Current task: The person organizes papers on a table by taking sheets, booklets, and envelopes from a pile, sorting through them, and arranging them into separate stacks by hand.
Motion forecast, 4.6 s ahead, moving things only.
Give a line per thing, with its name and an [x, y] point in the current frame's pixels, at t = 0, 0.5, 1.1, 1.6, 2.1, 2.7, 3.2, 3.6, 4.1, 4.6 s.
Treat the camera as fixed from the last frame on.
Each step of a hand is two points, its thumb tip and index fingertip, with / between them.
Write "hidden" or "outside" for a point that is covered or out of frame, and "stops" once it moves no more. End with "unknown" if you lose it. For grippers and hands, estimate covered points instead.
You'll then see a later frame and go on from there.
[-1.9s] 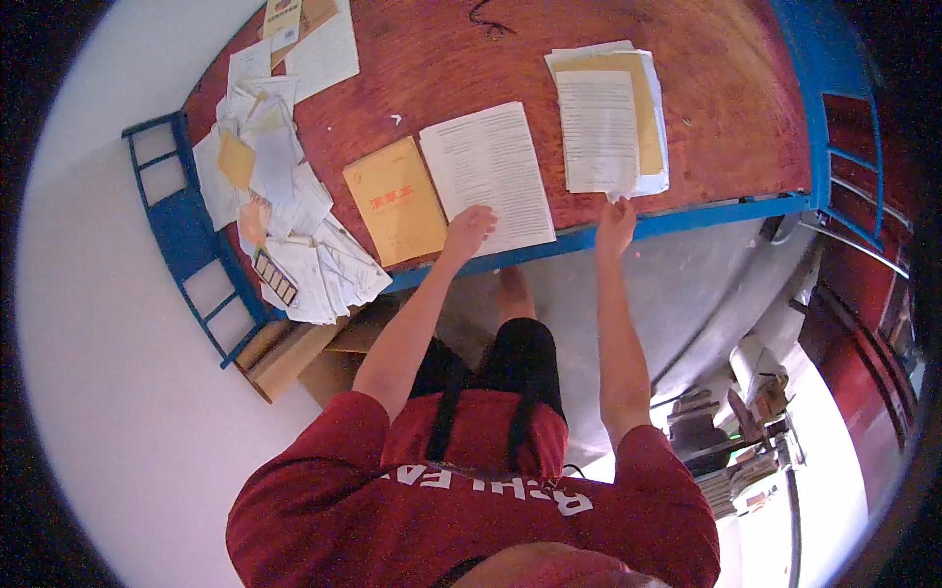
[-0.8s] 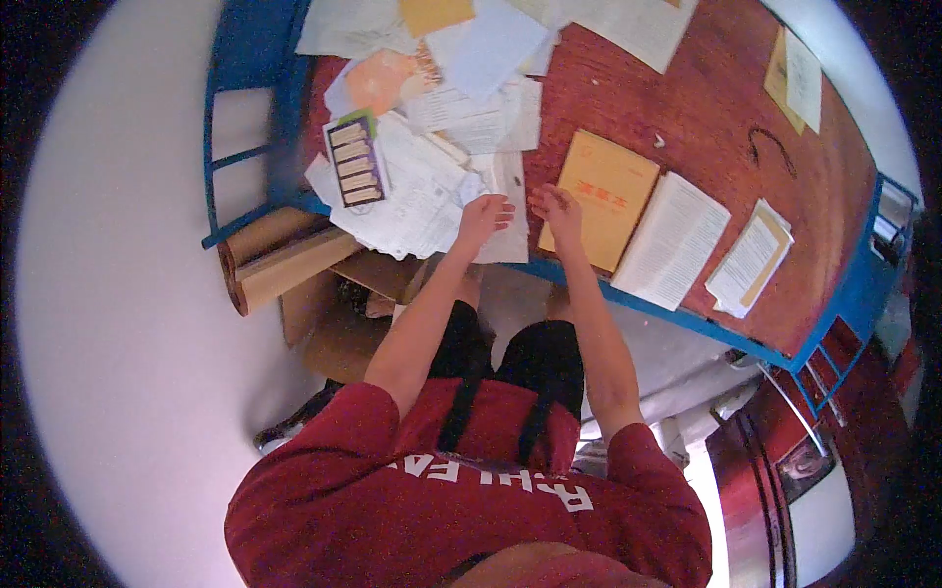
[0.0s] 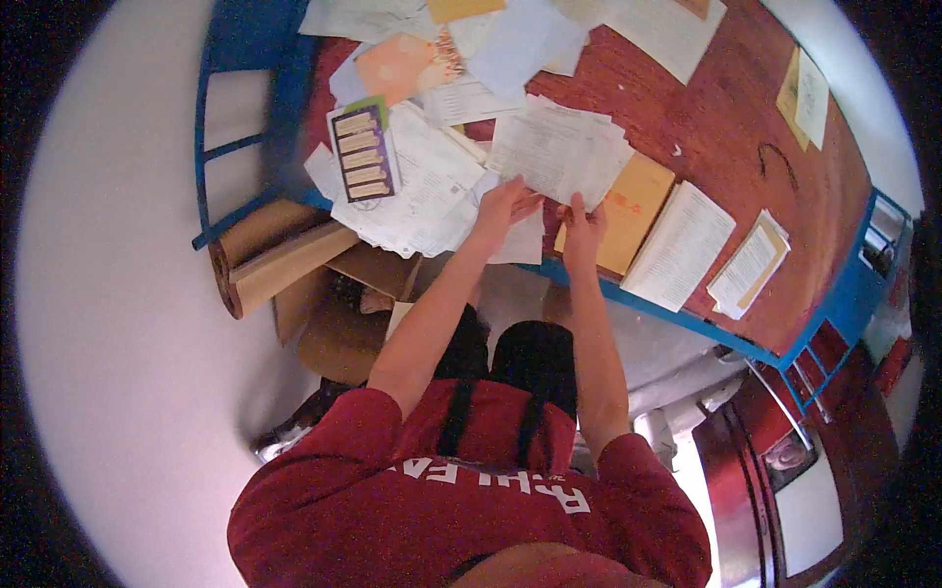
white printed sheets with heading: [559, 150] [622, 194] [647, 203] [633, 200] [631, 215] [634, 214] [561, 151] [517, 148] [611, 211] [694, 272]
left hand: [520, 184]/[529, 185] [576, 197]/[567, 183] [603, 204]/[598, 197] [588, 194]/[587, 185] [588, 222]/[595, 216] [608, 246]/[611, 233] [510, 166]/[500, 165] [469, 160]/[451, 147] [574, 200]/[553, 202] [677, 266]/[662, 265]
right hand: [576, 196]/[577, 190] [633, 240]/[631, 236] [645, 245]/[647, 243] [643, 243]/[649, 239] [640, 243]/[644, 240] [638, 243]/[641, 241] [594, 199]/[598, 195] [552, 176]/[556, 175] [629, 244]/[629, 246] [690, 302]/[696, 300]

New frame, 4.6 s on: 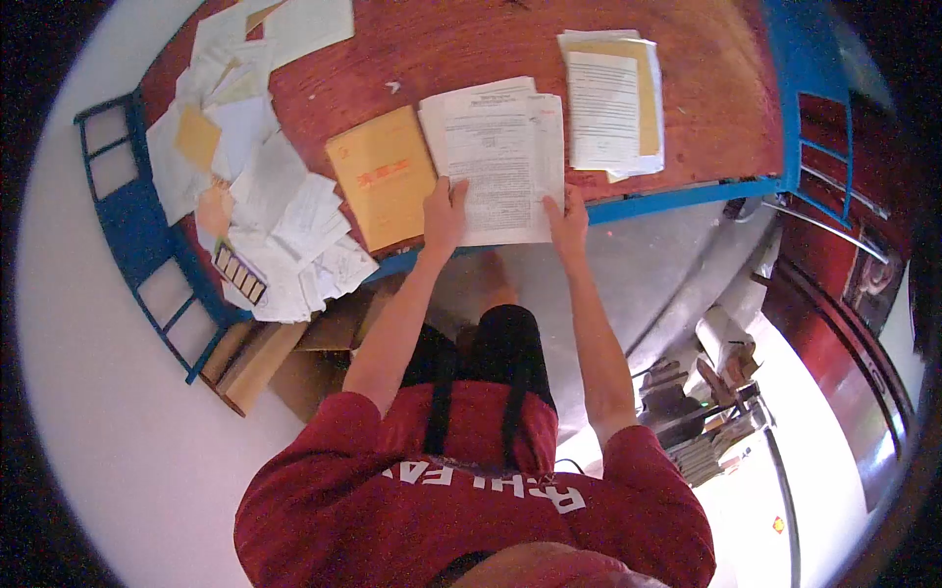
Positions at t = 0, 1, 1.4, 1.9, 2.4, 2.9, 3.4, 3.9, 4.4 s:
white printed sheets with heading: [503, 169] [601, 115] stops
thin white densely printed sheet: [272, 179] [272, 179] [272, 179] [272, 179] [270, 186] [312, 188] [483, 128] [598, 122] [606, 123]
left hand: [465, 182]/[451, 194] [571, 166]/[582, 141] [433, 199]/[430, 182] [301, 245]/[292, 239] [285, 234]/[280, 232] [302, 214]/[306, 222] [453, 150]/[449, 154] [574, 125]/[563, 117] [593, 122]/[582, 120]
right hand: [548, 198]/[557, 190] [609, 167]/[617, 138] [516, 180]/[515, 163] [361, 200]/[357, 186] [308, 182]/[320, 173] [353, 179]/[366, 177] [540, 153]/[551, 146] [624, 157]/[631, 169] [630, 152]/[635, 164]

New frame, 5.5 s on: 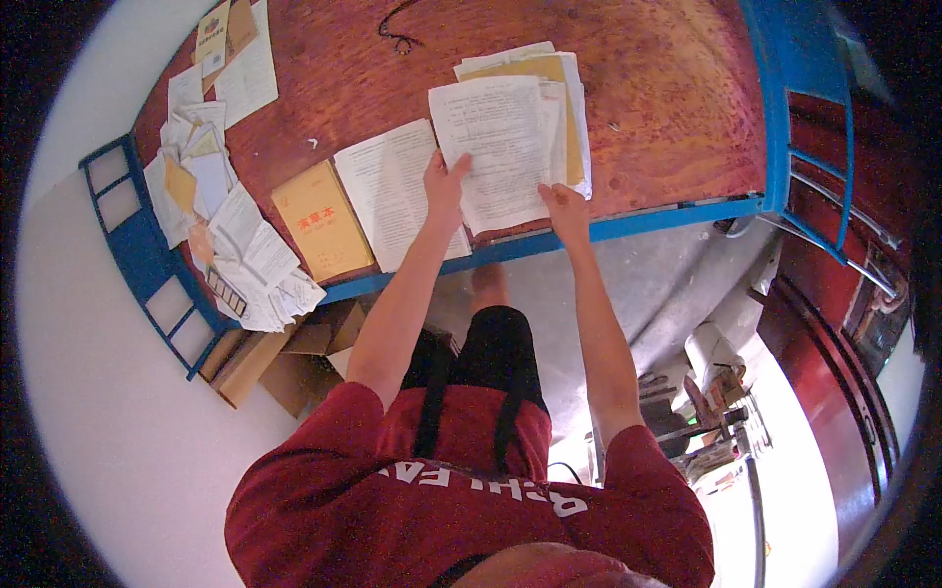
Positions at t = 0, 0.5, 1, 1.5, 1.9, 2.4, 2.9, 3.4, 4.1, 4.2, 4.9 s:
thin white densely printed sheet: [492, 154] [494, 173] [488, 169] [501, 170] [502, 179] [505, 185] [498, 175] [493, 178] [493, 179] [498, 180] [508, 190]
left hand: [470, 155]/[466, 147] [456, 160]/[454, 160] [453, 149]/[454, 148] [449, 152]/[450, 147] [452, 157]/[452, 151] [456, 151]/[452, 156] [435, 139]/[434, 153] [430, 138]/[433, 152] [446, 140]/[444, 138] [445, 137]/[440, 126] [493, 174]/[485, 164]
right hand: [544, 185]/[550, 199] [541, 184]/[547, 183] [546, 180]/[550, 181] [559, 175]/[563, 173] [558, 171]/[562, 174] [566, 163]/[571, 163] [563, 159]/[561, 162] [556, 163]/[556, 163] [556, 165]/[554, 164] [559, 163]/[555, 162] [530, 171]/[539, 145]

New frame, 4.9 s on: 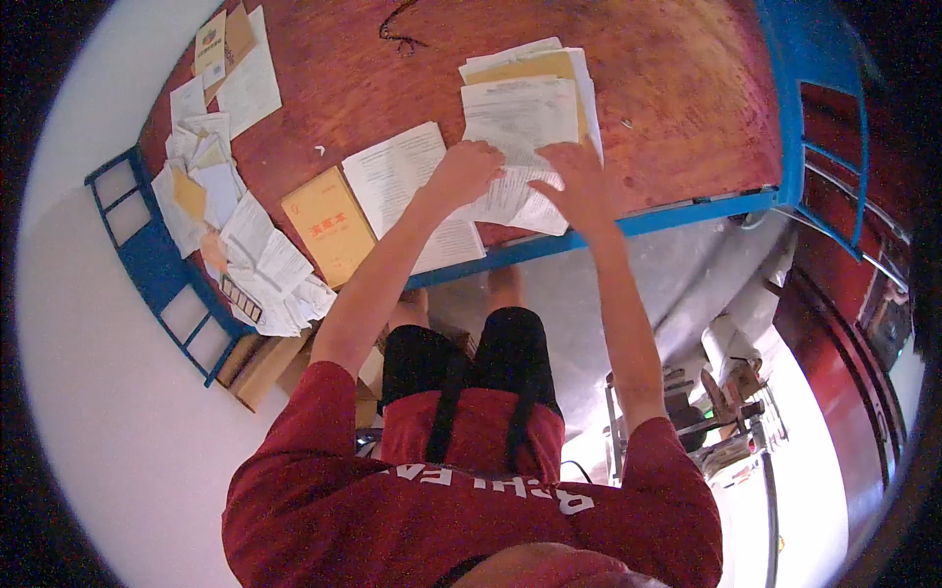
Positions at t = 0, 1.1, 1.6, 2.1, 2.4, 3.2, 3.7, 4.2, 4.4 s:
thin white densely printed sheet: [520, 194] [535, 180] [531, 187] [533, 167] [532, 151] [537, 149] [532, 142] stops
left hand: [503, 177]/[495, 166] [482, 191]/[472, 184] [506, 202]/[495, 207] [499, 172]/[490, 168] [517, 181]/[525, 157] [508, 171]/[489, 155] [404, 213]/[400, 200] [291, 274]/[289, 266] [284, 282]/[281, 273]
right hand: [541, 173]/[549, 147] [578, 176]/[590, 170] [575, 187]/[594, 182] [574, 172]/[590, 173] [560, 147]/[575, 141] [573, 153]/[597, 127] [434, 199]/[434, 183] [304, 249]/[307, 238] [272, 252]/[278, 235]

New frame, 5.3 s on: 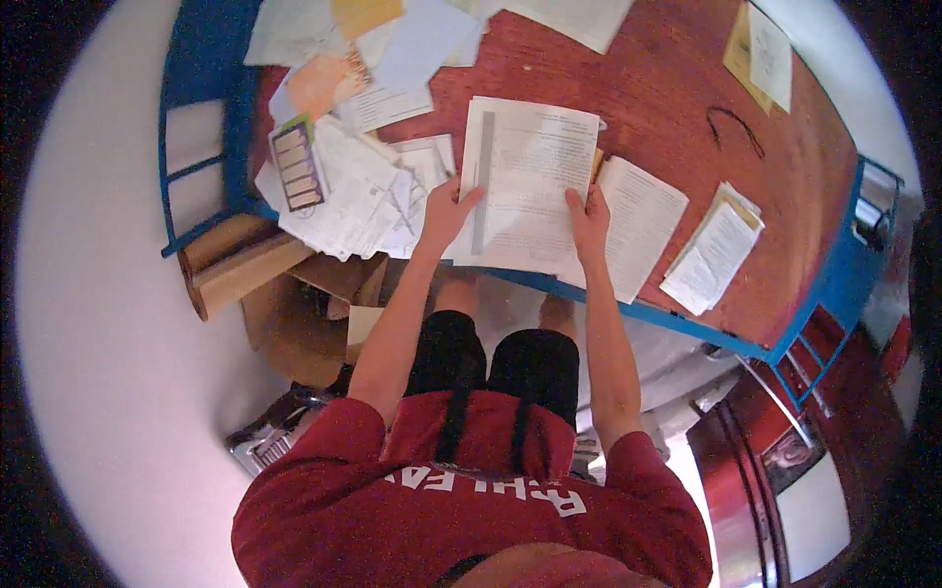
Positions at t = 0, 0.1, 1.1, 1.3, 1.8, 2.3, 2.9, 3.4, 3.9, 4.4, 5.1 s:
printed sheet with grey stripe: [525, 185] [563, 202] [709, 259] stops
exam paper with bold title and QR code: [390, 104] [390, 104] [390, 104] [390, 104] [390, 104] [390, 104] [390, 104] [390, 104] [390, 104] [376, 105] [409, 147]
left hand: [482, 190]/[478, 190] [527, 199]/[517, 195] [696, 270]/[697, 252] [692, 280]/[707, 267] [691, 277]/[705, 266] [589, 250]/[592, 236] [401, 224]/[397, 212] [396, 218]/[395, 210] [396, 216]/[398, 210] [381, 185]/[389, 182] [372, 170]/[390, 172]
right hand: [571, 193]/[573, 189] [604, 212]/[606, 209] [719, 286]/[721, 290] [719, 279]/[726, 278] [706, 289]/[724, 275] [625, 252]/[632, 238] [464, 189]/[471, 176] [449, 192]/[454, 182] [422, 178]/[427, 170] [396, 108]/[397, 112] [438, 183]/[442, 179]

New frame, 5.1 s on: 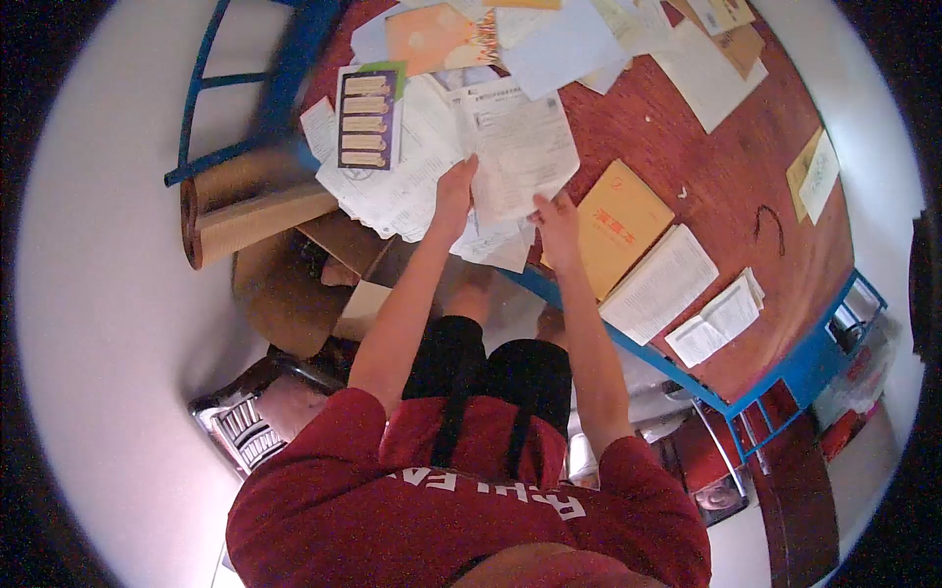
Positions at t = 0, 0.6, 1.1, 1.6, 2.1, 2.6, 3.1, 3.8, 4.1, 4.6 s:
exam paper with bold title and QR code: [518, 150] [621, 236] [687, 311] [717, 328] stops
orange illustrated booklet: [440, 38] [440, 38] [440, 38] [440, 38] [440, 38] [440, 38] [440, 38] [440, 38] [437, 37] [482, 82]
left hand: [473, 160]/[486, 167] [595, 240]/[596, 232] [668, 305]/[666, 294] [702, 331]/[711, 319] [692, 335]/[705, 329] [673, 324]/[682, 311] [573, 230]/[572, 217] [464, 142]/[470, 138] [463, 141]/[469, 136] [470, 115]/[479, 120]
right hand: [536, 199]/[538, 194] [649, 277]/[648, 272] [684, 341]/[683, 339] [709, 352]/[709, 352] [695, 348]/[706, 340] [699, 342]/[703, 337] [622, 242]/[618, 238] [511, 100]/[510, 98] [485, 64]/[488, 68] [514, 138]/[509, 139]

